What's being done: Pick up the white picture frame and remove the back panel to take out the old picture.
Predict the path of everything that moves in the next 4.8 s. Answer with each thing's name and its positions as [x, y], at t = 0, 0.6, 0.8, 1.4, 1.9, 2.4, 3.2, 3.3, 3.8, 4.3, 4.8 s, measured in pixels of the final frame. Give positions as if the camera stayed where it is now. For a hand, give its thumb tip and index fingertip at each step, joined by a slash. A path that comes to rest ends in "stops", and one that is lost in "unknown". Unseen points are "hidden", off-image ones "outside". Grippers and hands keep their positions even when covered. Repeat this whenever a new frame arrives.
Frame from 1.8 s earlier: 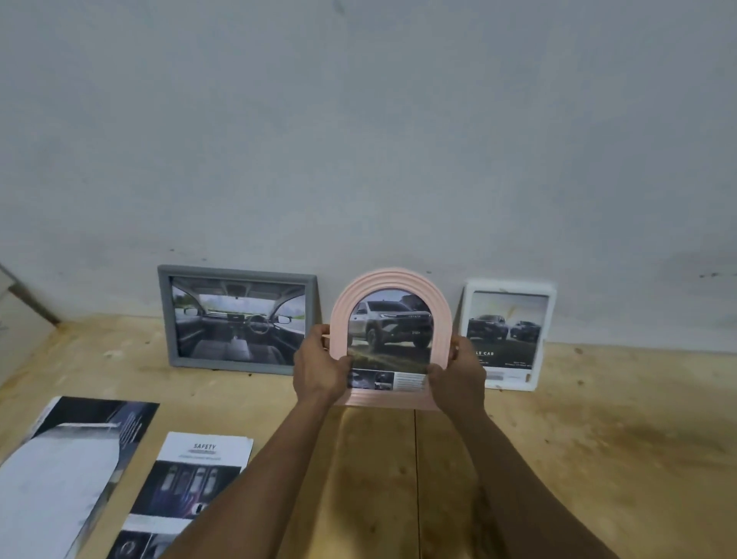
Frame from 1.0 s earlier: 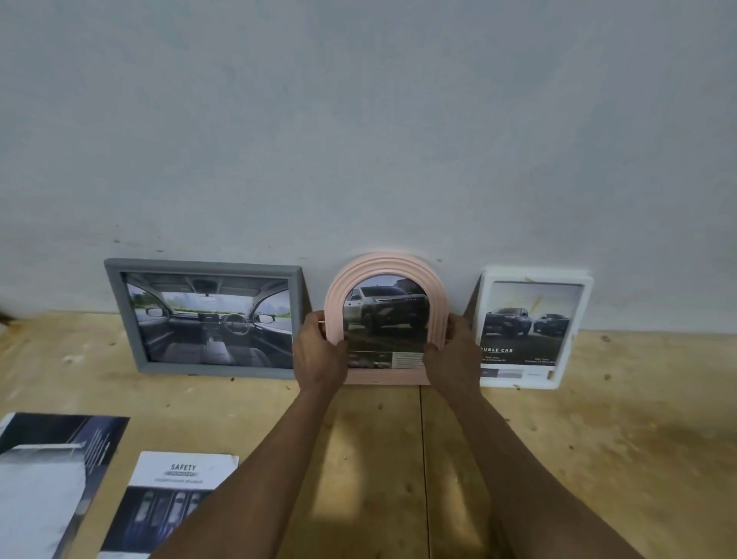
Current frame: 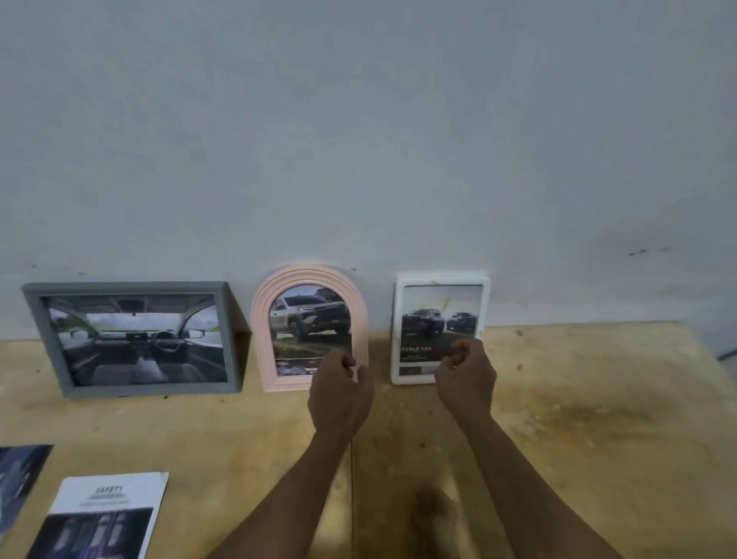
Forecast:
white picture frame: [439, 328] [439, 327] [442, 337] [412, 380] [273, 501] outside outside outside outside stops
old picture of dark and yellow trucks: [439, 327] [438, 326] [442, 335] [412, 377] [272, 501] hidden hidden hidden hidden hidden hidden
left hand: [363, 369]/[356, 368] [411, 363]/[400, 345] [410, 361]/[404, 348] [368, 415]/[361, 391] [216, 548]/[207, 507] outside outside/[214, 543] [231, 555]/[220, 533] [232, 524]/[218, 516] [231, 494]/[217, 501] [242, 532]/[209, 530]
right hand: [448, 360]/[453, 346] [473, 357]/[482, 329] [481, 363]/[480, 336] [472, 421]/[465, 373] outside/[319, 503] outside outside outside/[340, 551] outside/[345, 532] stops

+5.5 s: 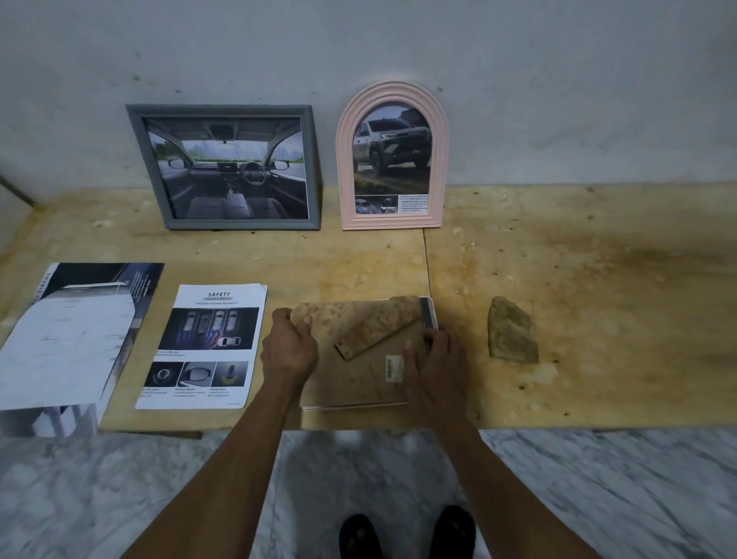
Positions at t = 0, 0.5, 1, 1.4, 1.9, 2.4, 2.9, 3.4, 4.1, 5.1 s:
brown back panel with stand: [357, 352] [353, 353] [346, 349] [404, 303] [506, 261] [512, 256] stops
old picture of dark and yellow trucks: [427, 312] [427, 312] [427, 312] [427, 312] [427, 312] [427, 312] [427, 312] [427, 312] [369, 350] [367, 353]
left hand: [305, 318]/[292, 316] [292, 323]/[286, 322] [293, 310]/[276, 307] [398, 294]/[332, 258] [504, 254]/[456, 219] [505, 256]/[475, 239] [501, 253]/[472, 239] [431, 263]/[398, 245] [353, 346]/[306, 319] [332, 338]/[303, 325]
right hand: [411, 341]/[424, 336] [412, 337]/[424, 346] [413, 332]/[414, 343] [471, 309]/[476, 307] [570, 254]/[568, 263] [561, 245]/[564, 252] [561, 250]/[567, 250] [510, 266]/[516, 252] [380, 359]/[418, 327] [380, 362]/[413, 334]

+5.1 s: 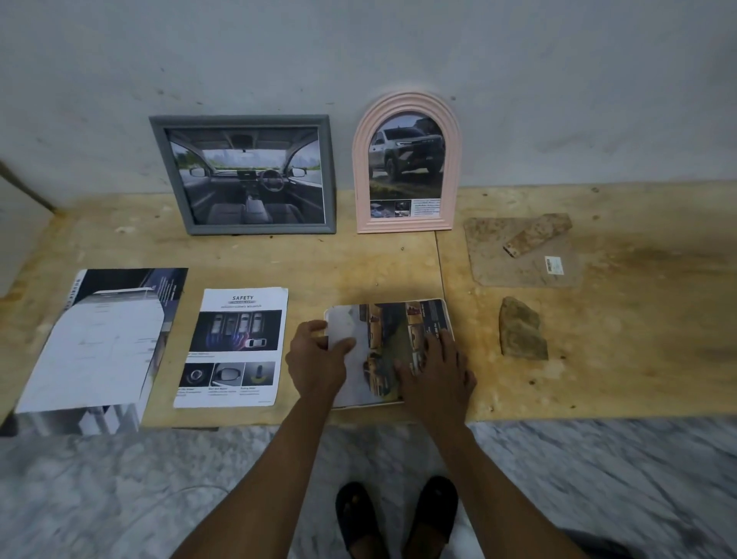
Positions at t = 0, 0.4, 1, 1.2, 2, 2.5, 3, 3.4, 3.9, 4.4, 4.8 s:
old picture of dark and yellow trucks: [387, 353] [385, 351] [386, 348] [384, 345] [295, 311] [145, 343] [115, 349] [125, 358] [108, 355] stops
new picture with safety page and yellow truck: [233, 346] [233, 346] [233, 346] [233, 346] [233, 346] [233, 346] [233, 346] [233, 346] [231, 344] [243, 330] [288, 279]
left hand: [354, 339]/[326, 327] [335, 328]/[331, 336] [357, 329]/[330, 312] [354, 332]/[329, 316] [251, 335]/[235, 335] [79, 349]/[64, 352] [50, 351]/[34, 361] [76, 346]/[56, 332] [199, 345]/[190, 341] [199, 332]/[200, 321] [233, 308]/[234, 283]
right hand: [400, 362]/[429, 334] [413, 354]/[436, 329] [409, 359]/[432, 330] [410, 355]/[431, 330] [347, 316]/[348, 325] [165, 331]/[162, 317] [128, 326]/[138, 311] [163, 323]/[174, 312] [256, 350]/[278, 336] [262, 345]/[267, 342] [351, 290]/[336, 269]

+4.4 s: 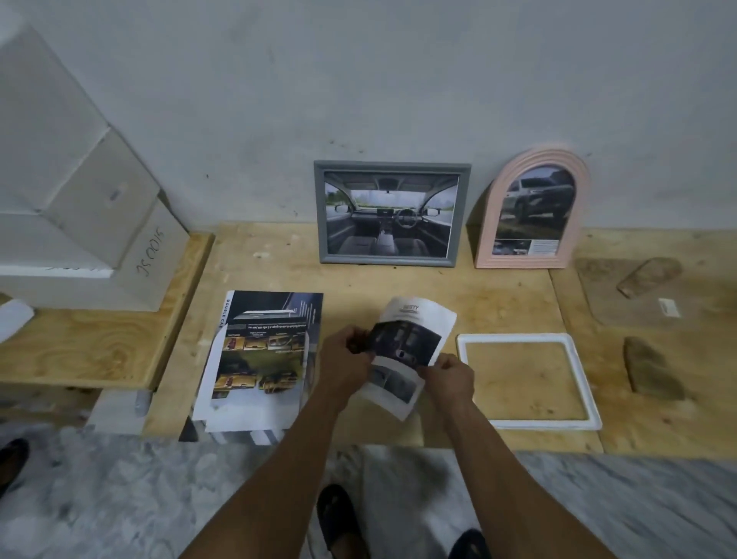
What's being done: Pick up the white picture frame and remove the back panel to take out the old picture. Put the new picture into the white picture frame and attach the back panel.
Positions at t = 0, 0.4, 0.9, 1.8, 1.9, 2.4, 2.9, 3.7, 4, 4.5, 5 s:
new picture with safety page and yellow truck: [403, 355] [494, 319] [597, 280] [536, 352] [535, 367] [533, 380] [527, 380] [522, 373] stops
left hand: [371, 356]/[375, 346] [442, 340]/[452, 319] [576, 305]/[567, 305] [490, 350]/[472, 347] [493, 366]/[474, 363] [484, 385]/[467, 374] [480, 384]/[466, 376] [623, 304]/[588, 291] [636, 285]/[619, 293] [639, 277]/[599, 283] [647, 286]/[601, 279]
right hand: [420, 370]/[424, 367] [549, 330]/[544, 311] [664, 281]/[694, 261] [591, 350]/[592, 350] [594, 362]/[583, 356] [590, 378]/[592, 374] [576, 375]/[593, 367] [725, 318]/[723, 313] [710, 290]/[711, 285] [689, 282]/[691, 285] [717, 273]/[707, 286]

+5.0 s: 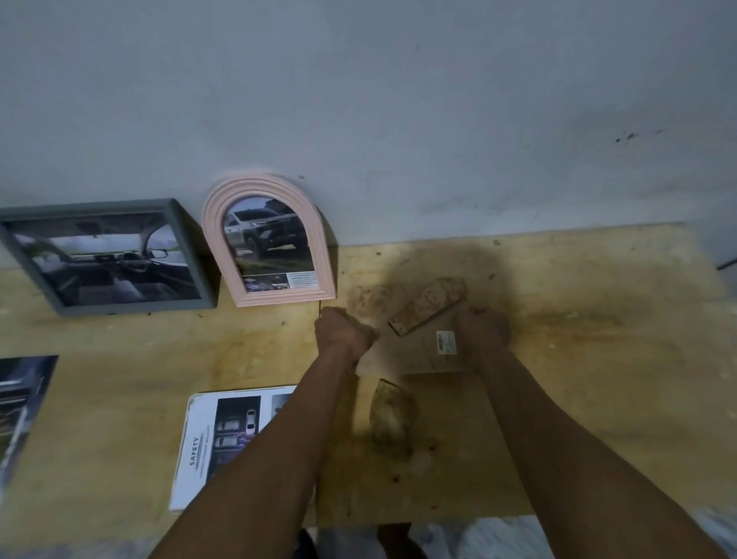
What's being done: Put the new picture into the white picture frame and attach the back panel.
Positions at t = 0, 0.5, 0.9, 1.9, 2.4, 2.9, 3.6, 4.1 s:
brown back panel with stand: [409, 327] [267, 401] [234, 455] [249, 446] stops
left hand: [382, 328]/[348, 318] [220, 416]/[184, 392] [187, 476]/[155, 456] [201, 467]/[181, 441] [208, 468]/[188, 449] [207, 467]/[184, 449] [196, 443]/[187, 418] [194, 403]/[188, 413]
right hand: [461, 305]/[461, 317] [328, 395]/[340, 380] [287, 454]/[306, 435] [296, 445]/[308, 427] [284, 449]/[306, 433] [288, 450]/[308, 439] [291, 451]/[308, 442] [293, 450]/[312, 437]

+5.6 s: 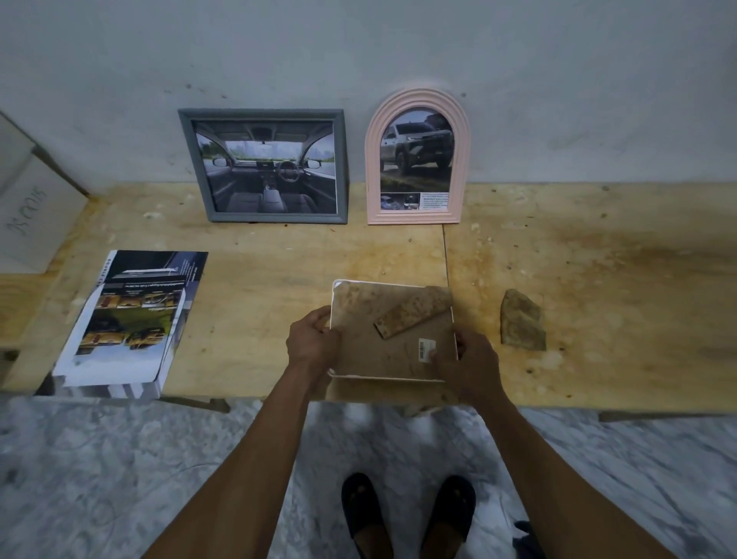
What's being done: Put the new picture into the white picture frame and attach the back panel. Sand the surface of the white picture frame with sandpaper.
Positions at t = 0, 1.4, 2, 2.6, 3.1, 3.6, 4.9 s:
white picture frame: [391, 331] [408, 309] [411, 312] stops
folded brown sandpaper: [522, 320] [522, 320] [522, 320] [522, 320] [521, 312] [365, 315] [374, 262]
left hand: [334, 333]/[333, 311] [376, 342]/[371, 325] [374, 345]/[362, 323] [376, 341]/[365, 323] [360, 335]/[353, 323] [361, 339]/[351, 322] [359, 342]/[352, 325]
right hand: [430, 353]/[445, 332] [454, 334]/[445, 318] [443, 329]/[445, 324] [444, 326]/[453, 312] [523, 329]/[519, 302] [377, 330]/[369, 312] [380, 263]/[379, 264]

